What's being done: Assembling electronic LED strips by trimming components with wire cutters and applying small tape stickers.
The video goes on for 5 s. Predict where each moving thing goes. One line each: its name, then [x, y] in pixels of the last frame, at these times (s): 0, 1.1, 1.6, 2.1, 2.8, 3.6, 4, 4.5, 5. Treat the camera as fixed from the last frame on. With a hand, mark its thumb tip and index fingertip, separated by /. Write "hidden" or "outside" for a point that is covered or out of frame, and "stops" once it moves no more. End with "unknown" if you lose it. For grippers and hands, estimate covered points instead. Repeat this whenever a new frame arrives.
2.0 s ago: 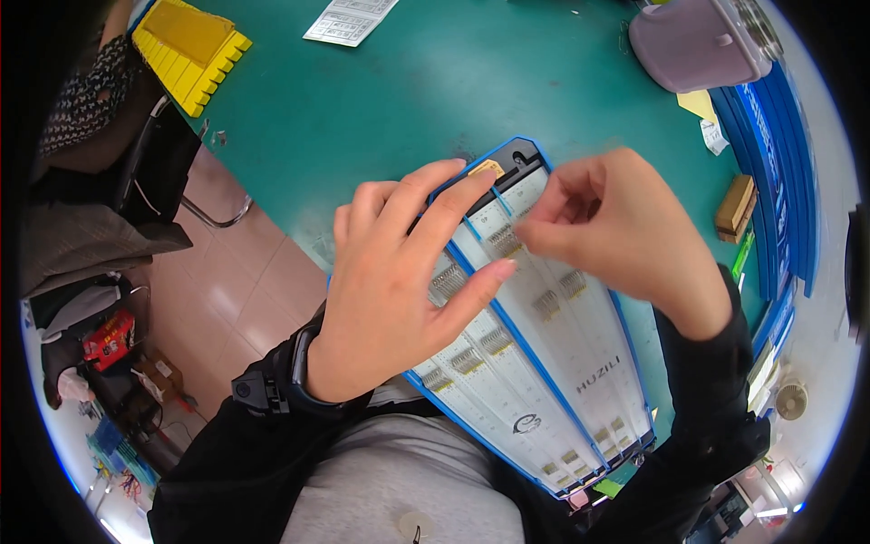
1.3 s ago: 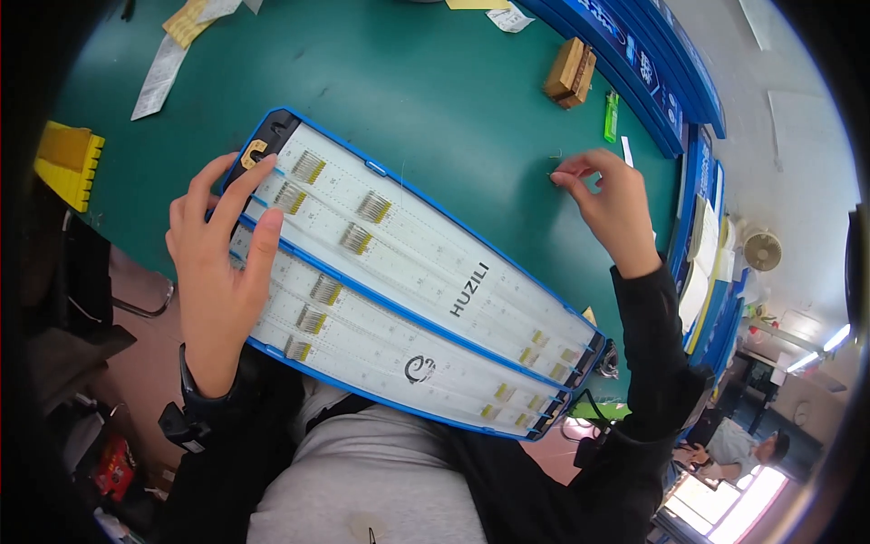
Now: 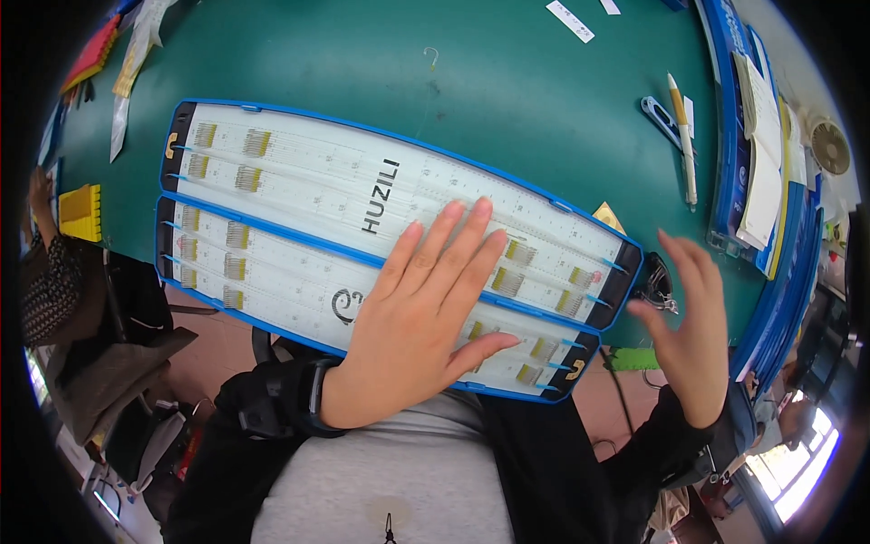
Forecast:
black-handled wire cutters: [657, 283] [598, 271] [601, 276] [599, 278] [634, 301] [699, 260] [666, 274] [633, 287] [626, 293]
left hand: [502, 341]/[500, 237] [491, 332]/[493, 233] [477, 322]/[487, 236] unknown
right hand: [641, 296]/[661, 234] [666, 248]/[652, 246] [673, 252]/[657, 254] [673, 258]/[653, 269] [724, 304]/[701, 285] [657, 218]/[665, 217] [586, 261]/[589, 260] [717, 294]/[684, 279] [715, 290]/[683, 287]

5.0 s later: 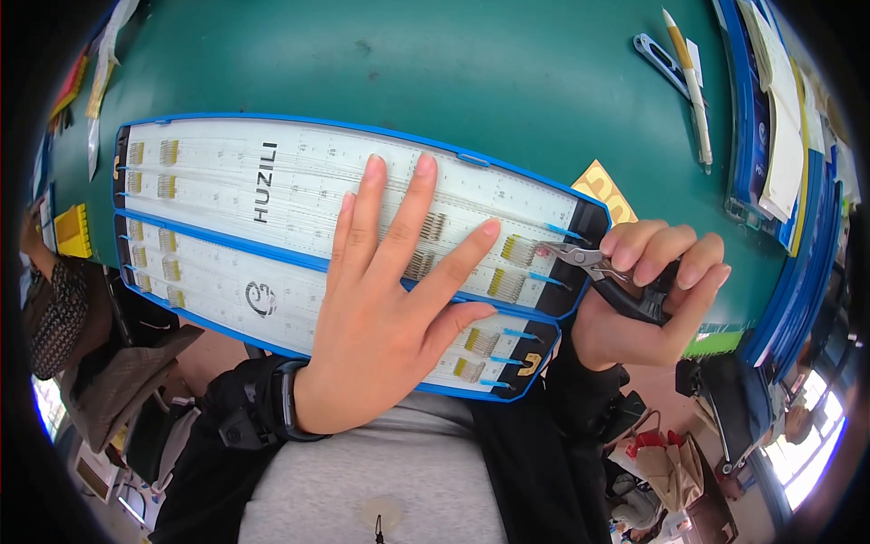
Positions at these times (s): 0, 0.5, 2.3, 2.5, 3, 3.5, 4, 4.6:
blue HUZILI hook case: [313, 261] [313, 262] [300, 212] [300, 212] [300, 212] [300, 212] [311, 201] [317, 210]
black-handled wire cutters: [614, 275] [611, 273] [653, 239] stops
left hand: [465, 311]/[495, 233] [460, 309]/[489, 234] [454, 406]/[466, 296] outside [170, 306]/[193, 309] [120, 262]/[129, 247] [129, 208]/[120, 185] [134, 213]/[121, 179]
right hand: [733, 274]/[690, 269] [727, 269]/[684, 277] [601, 446]/[588, 448] outside [482, 9]/outside [174, 190]/[156, 181] [136, 166]/[148, 154] [148, 160]/[154, 149]

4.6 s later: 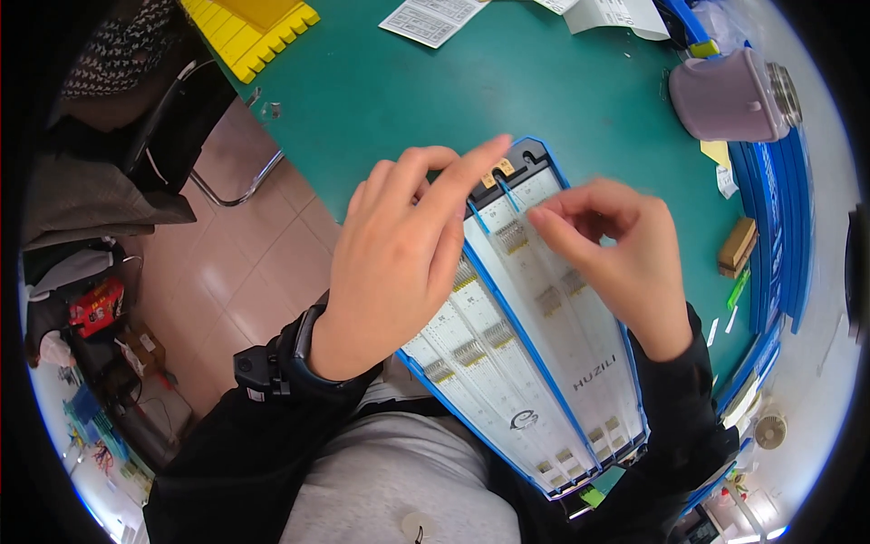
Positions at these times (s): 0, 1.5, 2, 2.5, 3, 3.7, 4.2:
blue HUZILI hook case: [523, 340] [493, 349] [504, 344] [474, 331] [466, 338] [462, 334] hidden
black-handled wire cutters: [639, 452] [639, 452] [639, 452] [639, 452] [639, 452] [662, 443] [658, 435]
left hand: [448, 211]/[487, 167] [542, 295]/[567, 222] [498, 247]/[521, 178] [578, 454]/[615, 395] [560, 438]/[605, 406] [563, 414]/[605, 394] unknown
right hand: [545, 226]/[551, 221] [661, 388]/[664, 387] [679, 342]/[681, 340] [618, 413]/[623, 414] [614, 467]/[650, 439] [675, 441]/[681, 432] [676, 439]/[666, 433]

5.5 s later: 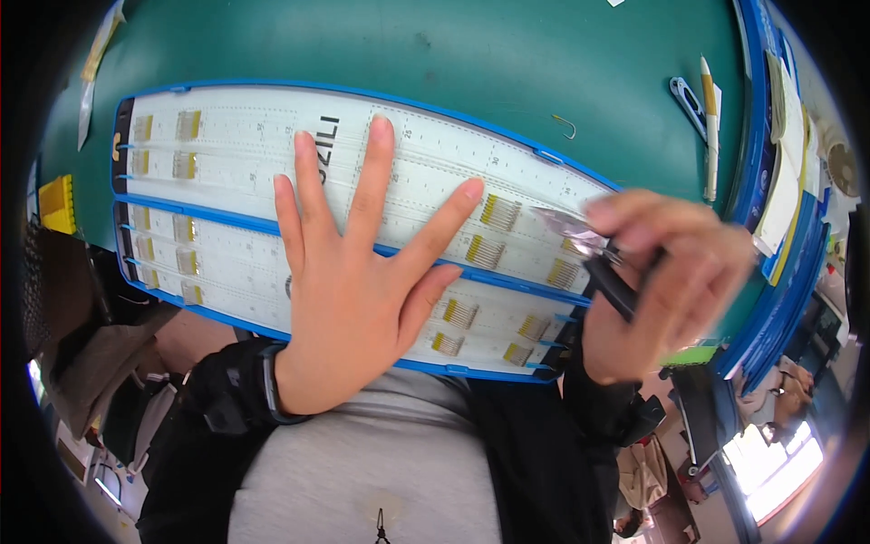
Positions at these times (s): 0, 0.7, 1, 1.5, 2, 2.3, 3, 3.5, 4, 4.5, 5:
blue HUZILI hook case: [333, 239] [339, 233] [344, 235] [344, 240] [343, 247] [344, 250] [341, 251] [342, 247] [350, 227] [332, 226] [298, 212]
black-handled wire cutters: [614, 258] [662, 186] [655, 221] [638, 280] [646, 255] [647, 267] [640, 265] [675, 304] [661, 247] stops
gold fishing hook on line: [565, 125] [565, 125] [630, 145] hidden hidden hidden hidden hidden hidden hidden hidden
left hand: [424, 263]/[466, 195] [410, 259]/[459, 195] [407, 261]/[453, 196] [524, 306]/[553, 223] [506, 288]/[545, 220] [503, 291]/[541, 226] [499, 287]/[539, 223] [491, 289]/[534, 225] [463, 263]/[499, 201] [466, 295]/[500, 215] [415, 534]/[431, 530]
right hand: [713, 258]/[688, 236] [622, 145]/[629, 144] [638, 164]/[646, 163] [624, 226]/[640, 225] [740, 272]/[698, 243] [745, 277]/[705, 260] [743, 281]/[701, 260] [747, 307]/[718, 294] [674, 364]/[683, 363] [675, 376]/[672, 368] outside

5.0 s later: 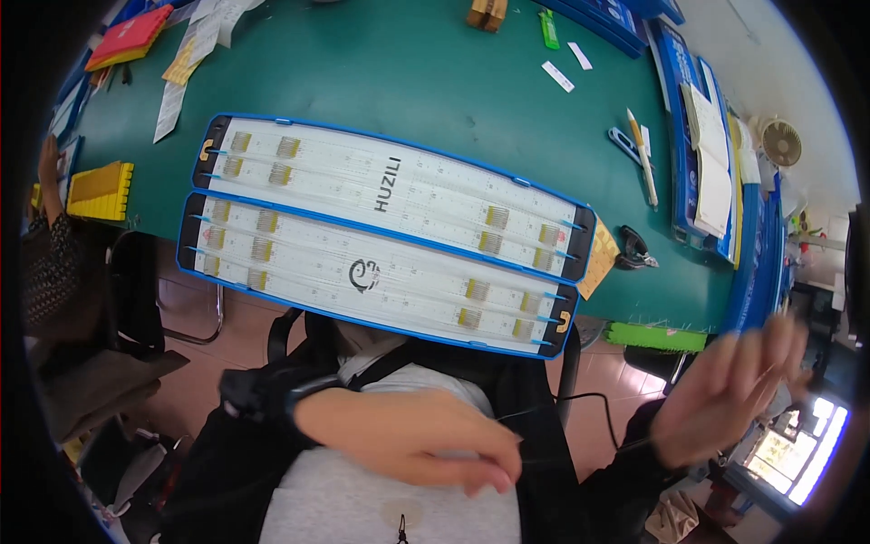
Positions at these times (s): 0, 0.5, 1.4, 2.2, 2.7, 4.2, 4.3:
blue HUZILI hook case: [381, 234] [381, 234] [370, 218] [354, 217] [355, 219] [416, 256] [415, 258]
left hand: [492, 476]/[502, 480] [369, 260]/[373, 250] [246, 170]/[232, 138] [239, 178]/[235, 136] [238, 180]/[236, 136] [261, 176]/[254, 149] [261, 175]/[254, 149]
right hand: [727, 427]/[748, 410] [586, 117]/[581, 111] [265, 128]/[268, 121] [262, 129]/[265, 122] [258, 128]/[261, 120] [531, 89]/[531, 84] [543, 88]/[544, 85]

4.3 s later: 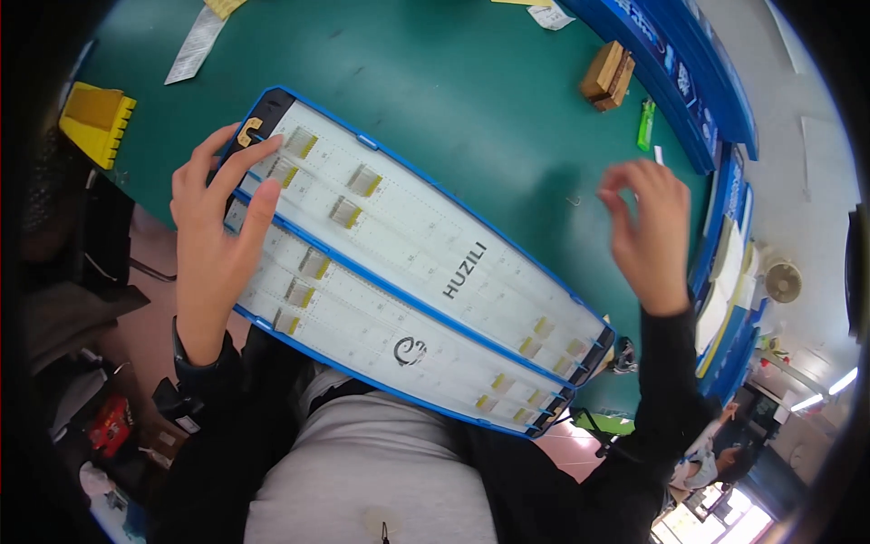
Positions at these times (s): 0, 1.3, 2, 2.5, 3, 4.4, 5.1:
blue HUZILI hook case: [419, 306] [418, 304] [449, 318] hidden hidden hidden [461, 319]
black-handled wire cutters: [623, 356] [662, 367] [606, 341] [607, 342] [603, 338] [610, 347] [631, 212]
left hand: [276, 188]/[272, 147] [513, 368]/[536, 311] [505, 368]/[536, 317] unknown
right hand: [611, 192]/[614, 191] [650, 378]/[680, 349] [650, 335]/[638, 331] [654, 338]/[635, 340] [646, 334]/[629, 333] [650, 342]/[637, 345] [592, 217]/[597, 212]

